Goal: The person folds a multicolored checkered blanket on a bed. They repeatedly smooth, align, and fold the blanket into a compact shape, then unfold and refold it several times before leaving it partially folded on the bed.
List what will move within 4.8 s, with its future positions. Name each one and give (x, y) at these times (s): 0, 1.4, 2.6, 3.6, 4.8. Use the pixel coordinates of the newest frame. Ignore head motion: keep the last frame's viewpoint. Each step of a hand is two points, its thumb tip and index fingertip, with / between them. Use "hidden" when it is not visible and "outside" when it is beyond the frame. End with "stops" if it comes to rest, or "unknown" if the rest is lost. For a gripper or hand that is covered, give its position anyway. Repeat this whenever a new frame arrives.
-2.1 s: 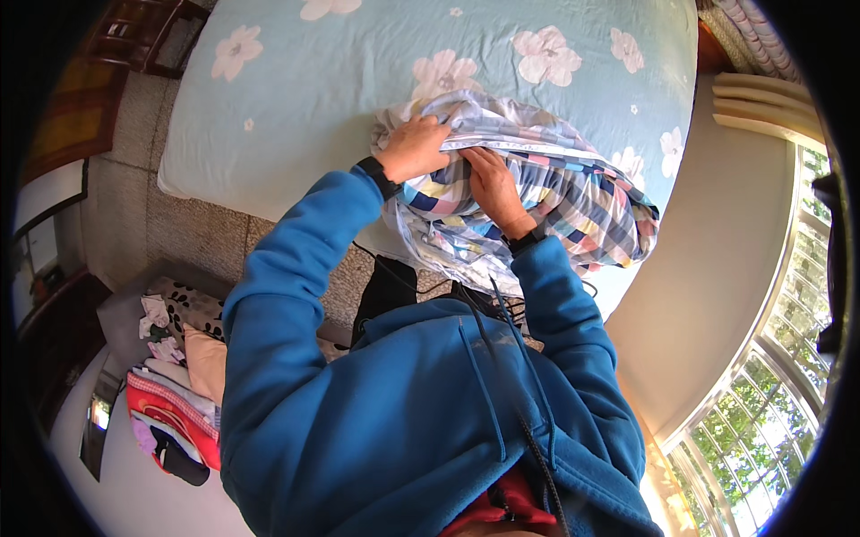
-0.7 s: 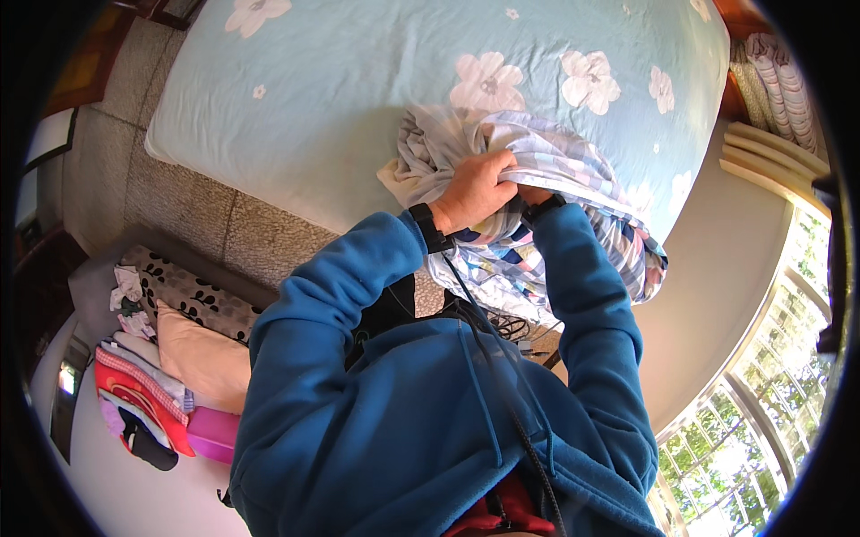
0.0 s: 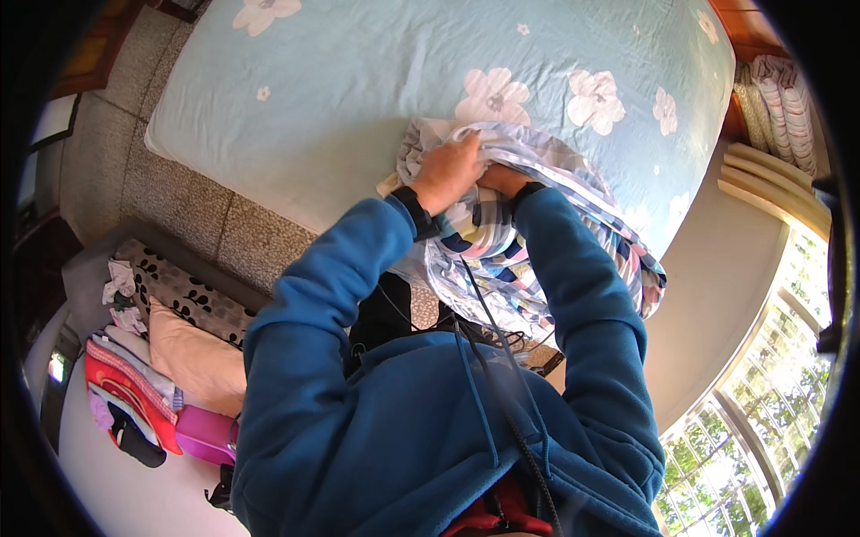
multicolored checkered blanket: (524, 226) (577, 278) (571, 278) (572, 266) (566, 259)
left hand: (483, 160)/(473, 147) (557, 272)/(563, 272) (608, 306)/(614, 295) (598, 303)/(612, 280) (611, 299)/(613, 291)
right hand: (466, 162)/(460, 153) (591, 301)/(597, 297) (612, 310)/(613, 305) (621, 267)/(613, 252) (607, 257)/(609, 254)

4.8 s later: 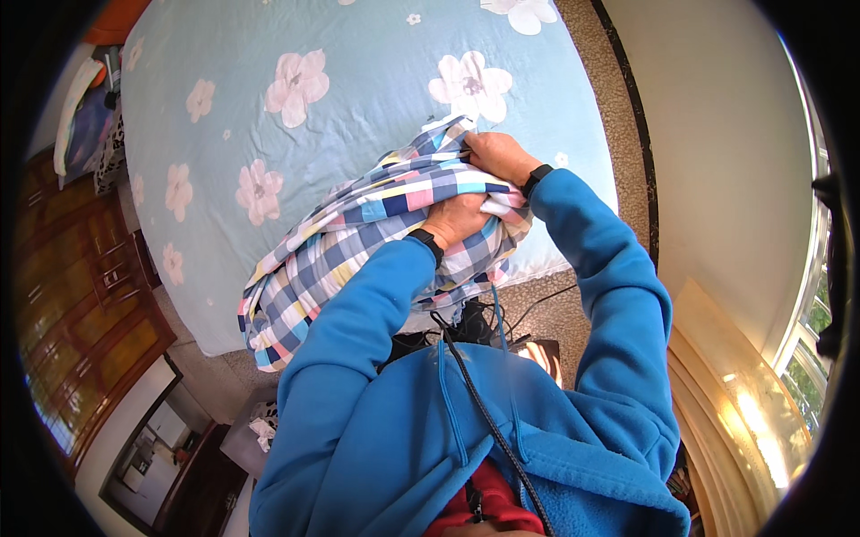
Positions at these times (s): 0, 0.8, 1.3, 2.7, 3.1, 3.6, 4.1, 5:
multicolored checkered blanket: (383, 235) (390, 238) (383, 245) (368, 251) (367, 253) (371, 261) stops
left hand: (498, 204)/(498, 189) (451, 262)/(435, 265) (468, 244)/(470, 234) (495, 248)/(499, 238) (491, 245)/(487, 244) (476, 251)/(484, 237) (470, 256)/(471, 241) (489, 236)/(468, 221)
right hand: (473, 155)/(476, 148) (481, 130)/(484, 132) (499, 156)/(496, 160) (462, 177)/(477, 169) (467, 169)/(491, 182) (470, 161)/(489, 172) (468, 147)/(488, 156) (488, 264)/(485, 250)

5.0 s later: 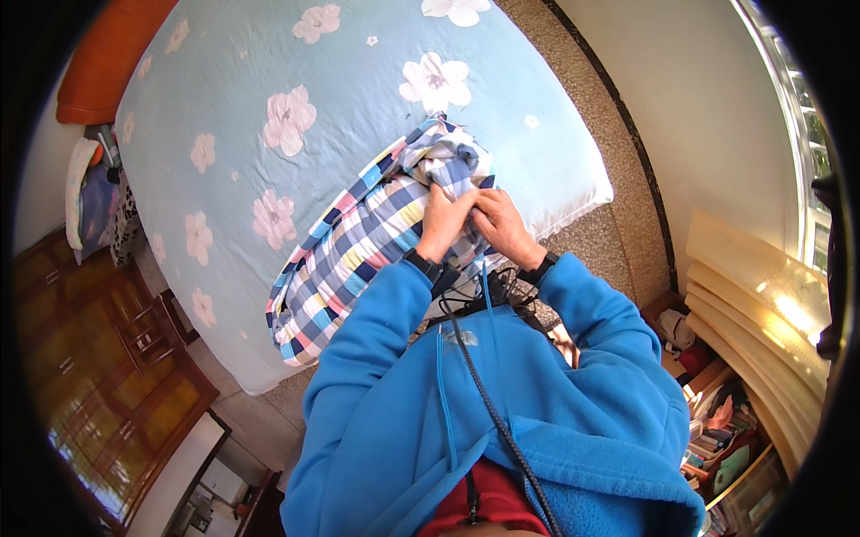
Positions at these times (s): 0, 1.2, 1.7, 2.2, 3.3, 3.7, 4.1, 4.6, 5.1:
multicolored checkered blanket: (380, 235) (393, 229) (395, 219) (392, 222) (377, 246) (383, 238) (384, 220) (382, 216) (392, 225)
left hand: (473, 191)/(453, 187) (456, 180)/(439, 173) (432, 213)/(427, 201) (437, 225)/(433, 212) (426, 162)/(426, 153) (440, 178)/(444, 163) (422, 179)/(432, 169) (426, 171)/(428, 156) (459, 147)/(416, 149)
right hand: (478, 213)/(472, 202) (464, 177)/(465, 169) (485, 137)/(482, 148) (457, 124)/(453, 134) (446, 150)/(443, 129) (457, 131)/(447, 125) (459, 127)/(448, 124) (458, 131)/(449, 130) (458, 135)/(457, 132)

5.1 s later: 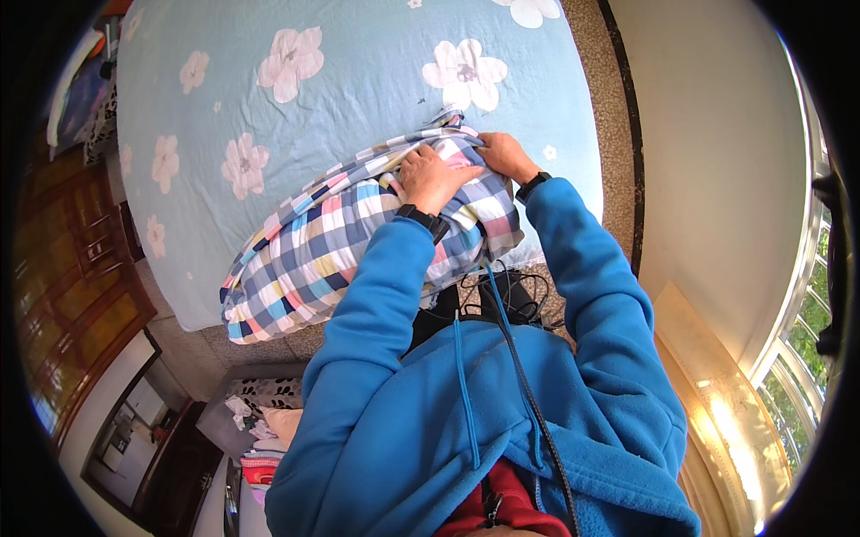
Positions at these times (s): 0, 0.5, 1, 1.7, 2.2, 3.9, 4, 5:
multicolored checkered blanket: (374, 226) (368, 224) (357, 224) (356, 237) (332, 263) (284, 262) (282, 263) (314, 248)
left hand: (475, 170)/(426, 151) (481, 180)/(456, 163) (465, 166)/(448, 174) (419, 195)/(403, 178) (259, 271)/(240, 263) (249, 277)/(237, 265) (249, 276)/(236, 265) (257, 253)/(262, 252)
right hand: (477, 149)/(476, 143) (459, 142)/(456, 129) (442, 141)/(447, 140) (482, 136)/(480, 132) (412, 184)/(406, 173) (263, 260)/(257, 254) (260, 263)/(254, 256) (264, 257)/(268, 254)

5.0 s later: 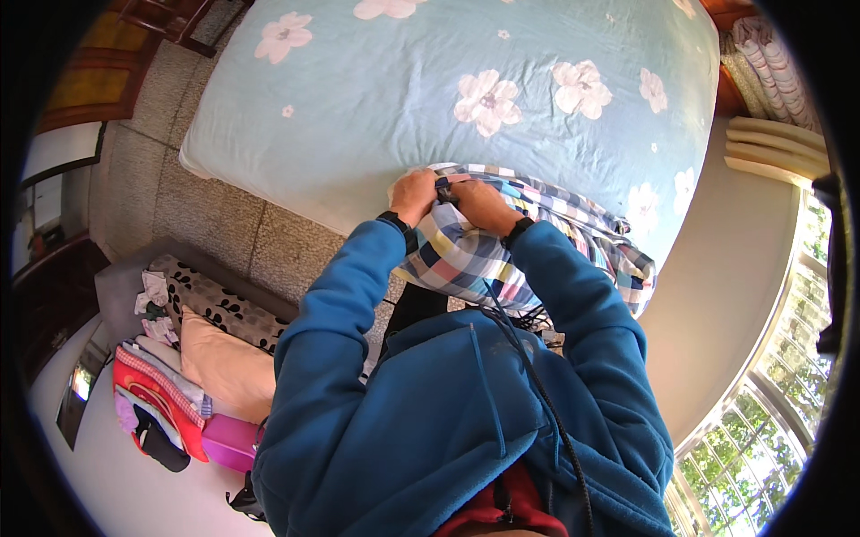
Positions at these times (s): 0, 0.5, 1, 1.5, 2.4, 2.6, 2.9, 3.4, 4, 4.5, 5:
multicolored checkered blanket: (521, 239) (528, 238) (524, 249) (521, 251) (528, 252) (530, 254) (528, 252) (532, 272) (551, 280) (553, 254) (550, 232)
left hand: (430, 181)/(428, 182) (424, 179)/(424, 182) (417, 207)/(406, 201) (447, 222)/(425, 198) (436, 208)/(439, 205) (436, 209)/(413, 187) (420, 206)/(415, 205) (425, 186)/(421, 190) (546, 288)/(587, 268) (582, 186)/(587, 161) (575, 173)/(558, 161)
right hand: (457, 199)/(454, 196) (503, 231)/(496, 229) (500, 241)/(495, 236) (499, 223)/(495, 207) (560, 229)/(559, 227) (612, 255)/(617, 245) (637, 271)/(649, 272) (624, 335)/(628, 329) (507, 319)/(505, 313) (516, 304)/(510, 299) (533, 259)/(521, 248)

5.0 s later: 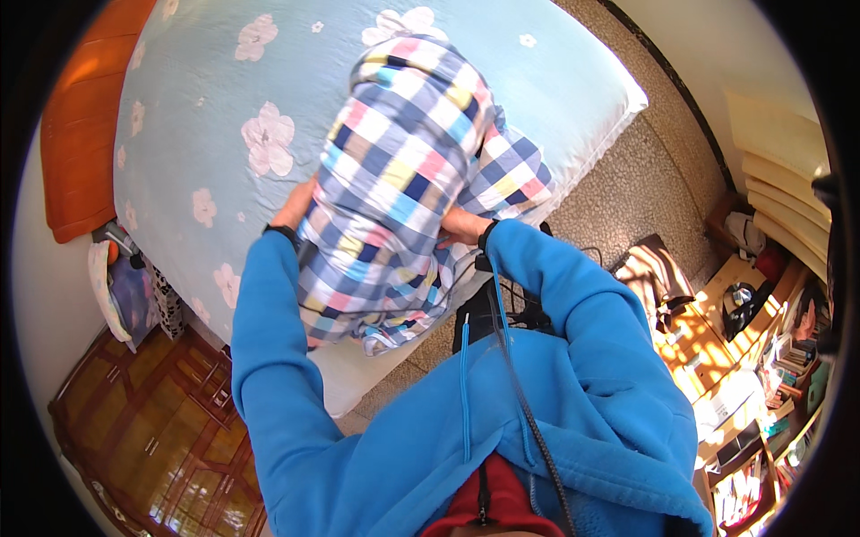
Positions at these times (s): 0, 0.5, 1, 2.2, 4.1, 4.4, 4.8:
multicolored checkered blanket: (400, 188) (390, 196) (392, 182) (418, 153) (391, 165) (393, 172) (394, 175)
left hand: (320, 178)/(324, 180) (361, 258)/(358, 284) (448, 222)/(435, 237) (446, 77)/(435, 81) (468, 116)/(468, 110) (460, 103)/(460, 97) (436, 82)/(435, 73)
right hand: (425, 218)/(422, 217) (420, 200)/(413, 205) (472, 203)/(467, 211) (494, 142)/(499, 137) (469, 153)/(456, 135) (445, 128)/(438, 113) (442, 117)/(434, 106)

